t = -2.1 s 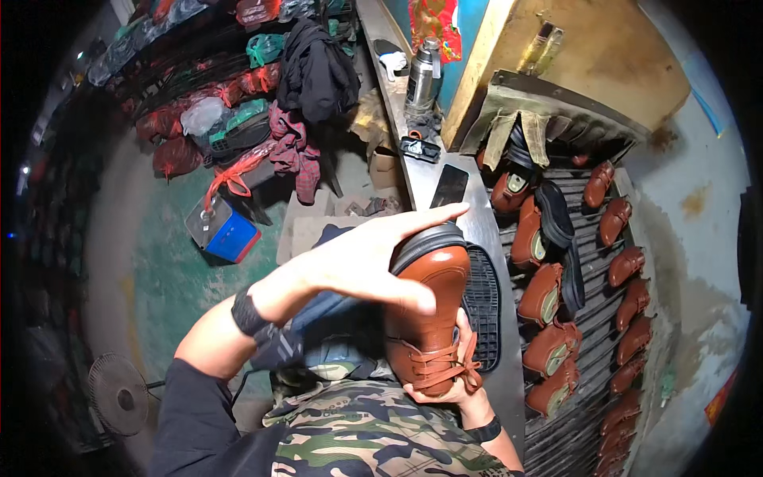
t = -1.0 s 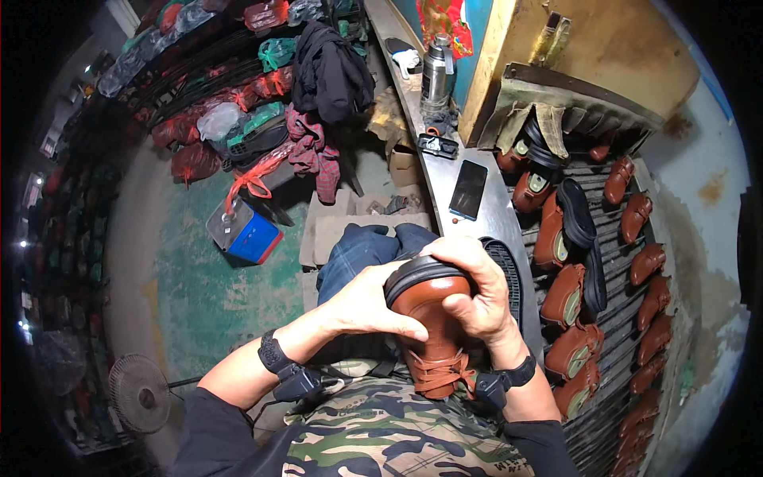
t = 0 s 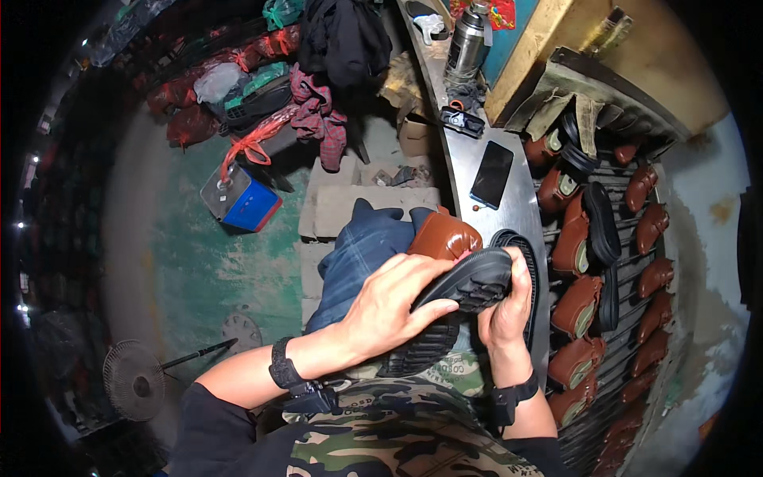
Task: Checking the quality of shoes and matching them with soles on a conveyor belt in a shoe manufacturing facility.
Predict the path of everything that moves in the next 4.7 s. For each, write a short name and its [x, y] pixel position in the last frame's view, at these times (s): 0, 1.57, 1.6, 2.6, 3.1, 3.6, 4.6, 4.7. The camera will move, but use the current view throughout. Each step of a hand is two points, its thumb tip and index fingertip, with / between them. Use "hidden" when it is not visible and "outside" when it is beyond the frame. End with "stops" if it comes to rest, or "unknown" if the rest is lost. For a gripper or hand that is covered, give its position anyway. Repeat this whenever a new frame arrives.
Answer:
brown leather shoe with black sole: [451, 286] [399, 289] [399, 287] [636, 377] [612, 396] [612, 396] hidden hidden
brown leather shoe upper: [576, 397] [576, 397] [576, 397] [576, 397] [581, 405] [638, 346] [483, 307] [483, 310]
black rubber sole: [522, 268] [522, 268] [522, 268] [516, 299] [569, 284] [562, 220] [497, 235] [502, 234]
left hand: [452, 311]/[447, 266] [441, 295]/[430, 232] [441, 293]/[430, 231] [502, 252]/[500, 219] [527, 220]/[531, 180] [489, 204]/[494, 108] [508, 220]/[524, 191] [502, 295]/[518, 189]
right hand: [525, 261]/[496, 259] [430, 366]/[420, 349] [433, 364]/[423, 345] [618, 393]/[636, 396] [580, 407]/[588, 402] [600, 395]/[584, 311] [443, 375]/[502, 296] [441, 375]/[502, 301]

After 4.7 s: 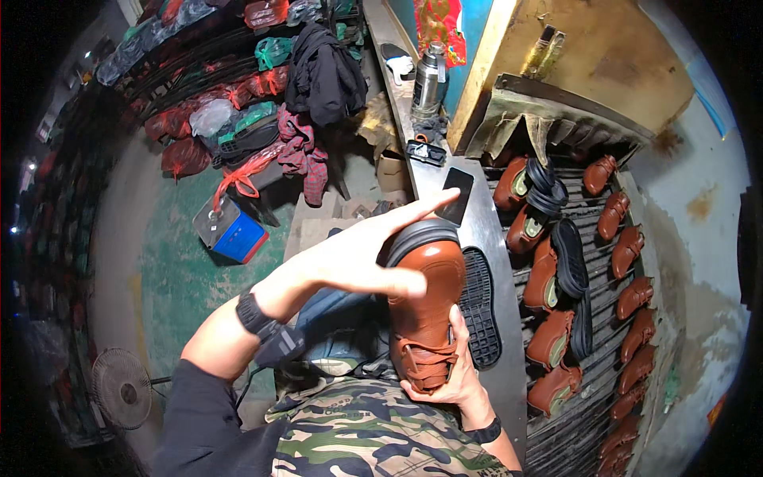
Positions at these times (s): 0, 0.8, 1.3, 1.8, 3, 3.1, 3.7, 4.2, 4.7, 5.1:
brown leather shoe upper: [426, 312] [415, 320] [415, 326] [399, 257] [407, 203] [392, 237] [375, 284] [374, 274] [520, 284] [648, 351]
black rubber sole: [420, 236] [413, 259] [412, 280] [432, 284] [461, 297] [449, 348] [406, 298] [396, 299] [480, 264] [628, 351]
black rubber sole: [480, 306] [480, 306] [480, 306] [480, 306] [480, 306] [480, 306] [480, 306] [480, 306] [489, 297] [493, 293]
left hand: [430, 291]/[452, 204] [400, 326]/[404, 245] [405, 339]/[427, 274] [395, 360]/[423, 343] [433, 331]/[423, 209] [385, 358]/[363, 199] [396, 310]/[382, 247] [424, 278]/[405, 237] [427, 238]/[432, 229] [463, 258]/[456, 232]
right hand: [404, 384]/[454, 310] [468, 258]/[433, 243] [457, 251]/[413, 254] [473, 241]/[455, 243] [466, 284]/[455, 224] [433, 335]/[430, 264] [409, 358]/[404, 357] [445, 312]/[432, 310] [520, 317]/[518, 291] [624, 376]/[640, 387]

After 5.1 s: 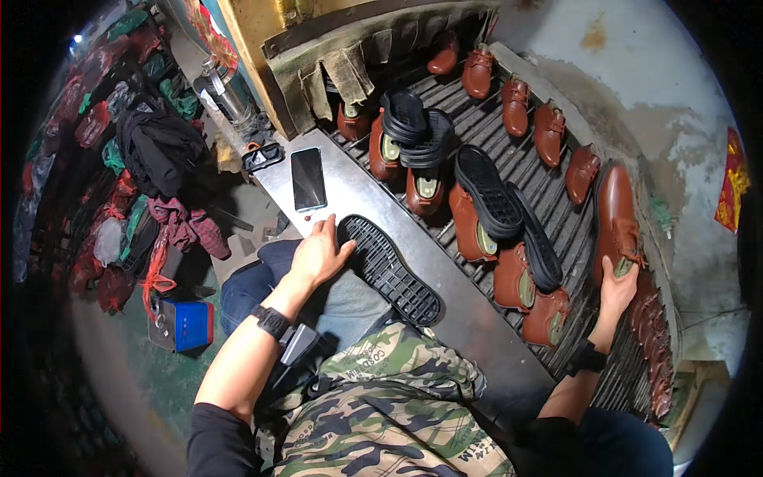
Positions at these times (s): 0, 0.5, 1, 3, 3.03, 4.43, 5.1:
brown leather shoe upper: [546, 316] [546, 316] [546, 316] [315, 318] [315, 318] [304, 340] [321, 336]
black rubber sole: [389, 270] [388, 257] [269, 306] [234, 279] [236, 278] [273, 286] [293, 292]
black rubber sole: [535, 238] [536, 242] [496, 195] [394, 263] stops
black rubber sole: [488, 191] [488, 191] [505, 213] hidden hidden hidden hidden
left hand: [351, 243]/[332, 220] [338, 219]/[331, 198] [218, 277]/[218, 266] [168, 277]/[243, 202] [169, 271]/[246, 202] [290, 344]/[259, 280] [299, 357]/[282, 294]
right hand: [605, 258]/[630, 260] [544, 238]/[552, 230] [520, 190]/[527, 183] [354, 394]/[349, 302] [353, 394]/[345, 307] [302, 269]/[277, 252] [321, 261]/[304, 273]

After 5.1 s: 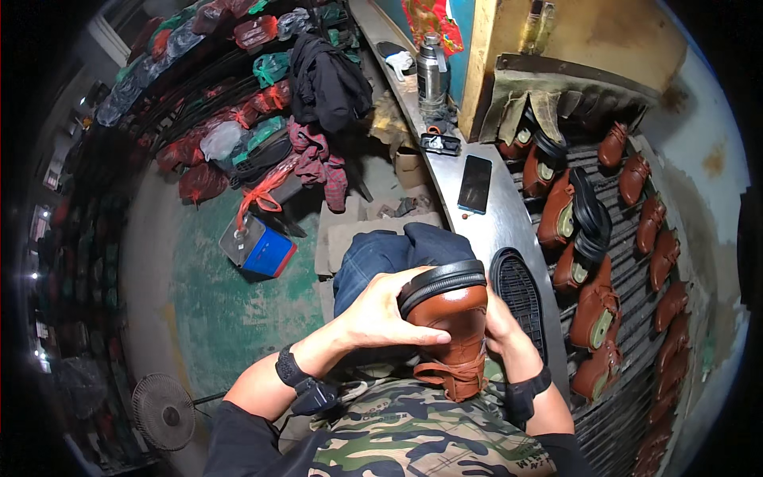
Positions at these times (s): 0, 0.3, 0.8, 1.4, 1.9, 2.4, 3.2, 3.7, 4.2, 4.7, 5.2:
brown leather shoe upper: [453, 332] [451, 320] [433, 257] [430, 249] [443, 280] [400, 296] [482, 293] [674, 304] [639, 363] stops
brown leather shoe upper: [596, 370] [596, 370] [596, 370] [596, 370] [596, 370] [596, 370] [596, 370] [596, 370] [594, 387] [646, 347] [530, 286]
black rubber sole: [441, 281] [462, 305] [452, 291] [448, 254] [454, 317] [424, 310] [444, 274] [656, 298] [619, 360] stops
black rubber sole: [520, 298] [520, 298] [520, 298] [520, 298] [520, 298] [520, 298] [520, 298] [520, 298] [529, 305] [497, 271] [445, 212]
left hand: [446, 342]/[453, 279] [457, 372]/[499, 347] [444, 291]/[431, 254] [437, 276]/[415, 236] [440, 370]/[397, 213] [359, 297]/[353, 260] [433, 239]/[455, 246] [491, 256]/[490, 233] [501, 264]/[505, 245] [454, 247]/[463, 216] [400, 162]/[411, 127]
right hand: [484, 268]/[450, 269] [508, 223]/[463, 205] [505, 232]/[480, 243] [461, 274]/[472, 223] [456, 354]/[452, 222] [442, 362]/[432, 359] [499, 314]/[487, 288] [659, 337]/[683, 335] [605, 384]/[622, 371] [635, 359]/[637, 332] [558, 379]/[540, 277]

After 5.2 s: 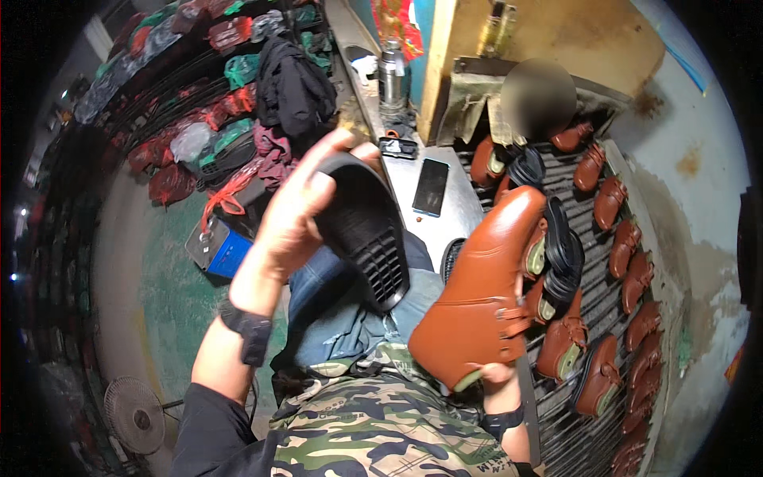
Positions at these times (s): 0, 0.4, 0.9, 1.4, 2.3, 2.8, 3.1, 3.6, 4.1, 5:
brown leather shoe upper: [480, 298] [416, 304] [407, 297] [406, 299] [392, 310] [412, 324] [378, 249] [378, 222] [376, 230] [346, 273]
black rubber sole: [361, 229] [363, 218] [383, 217] [388, 227] [385, 260] [423, 281] [418, 274] [424, 265] [421, 256] [385, 300]
left hand: [323, 176]/[351, 137] [339, 196]/[407, 149] [361, 182]/[425, 179] [398, 271]/[416, 193] [385, 329]/[395, 252] [404, 340]/[448, 288] [387, 348]/[406, 338] [407, 279]/[400, 242] [398, 278]/[377, 220] [407, 290]/[380, 231]
right hand: [500, 399]/[487, 291] [406, 389]/[458, 301] [401, 378]/[442, 294] [402, 379]/[435, 294] [458, 254]/[415, 255] [477, 215]/[416, 202] [454, 216]/[433, 221] [441, 244]/[436, 230] [429, 247]/[422, 231] [406, 357]/[390, 351]

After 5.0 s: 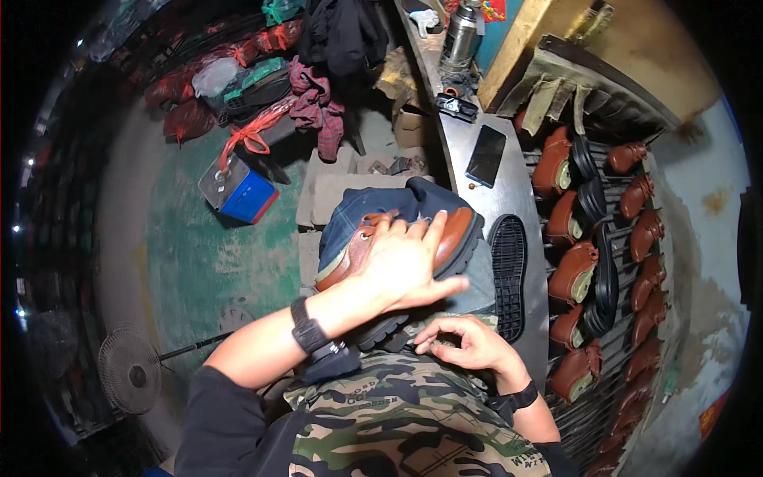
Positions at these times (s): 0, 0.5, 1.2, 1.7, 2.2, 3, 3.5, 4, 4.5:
brown leather shoe upper: [393, 253] [478, 274] [620, 371] [605, 367] [608, 368] [616, 370] [616, 370] [616, 370] hidden
brown leather shoe upper: [575, 371] [575, 371] [575, 371] [575, 371] [575, 371] [575, 371] [575, 371] [580, 385] [650, 334]
black rubber sole: [427, 286] [435, 251] [610, 361] [593, 357] hidden hidden hidden hidden hidden
black rubber sole: [507, 274] [507, 274] [507, 274] [514, 272] [399, 235] [398, 232] [394, 232] [400, 231] [441, 228]
black rubber sole: [600, 308] [600, 308] [600, 308] [600, 308] [632, 326] [586, 303] [516, 304] stops
black rubber sole: [602, 262] [602, 262] [602, 262] [602, 262] [602, 262] [574, 315] [502, 293] [502, 293] hidden
left hand: [454, 280]/[436, 208] [427, 210]/[451, 214] [500, 255]/[486, 223] [501, 228]/[497, 201] [360, 173]/[365, 167] [358, 172]/[365, 165] [363, 177]/[368, 169] [363, 179]/[367, 171] [415, 169]/[423, 116]
right hand: [437, 351]/[421, 341] [496, 304]/[472, 276] [627, 386]/[635, 387] [616, 385]/[629, 372] [629, 335]/[642, 331] [576, 328]/[590, 309] [595, 386]/[597, 387] [576, 391]/[584, 387] [620, 389]/[606, 320]

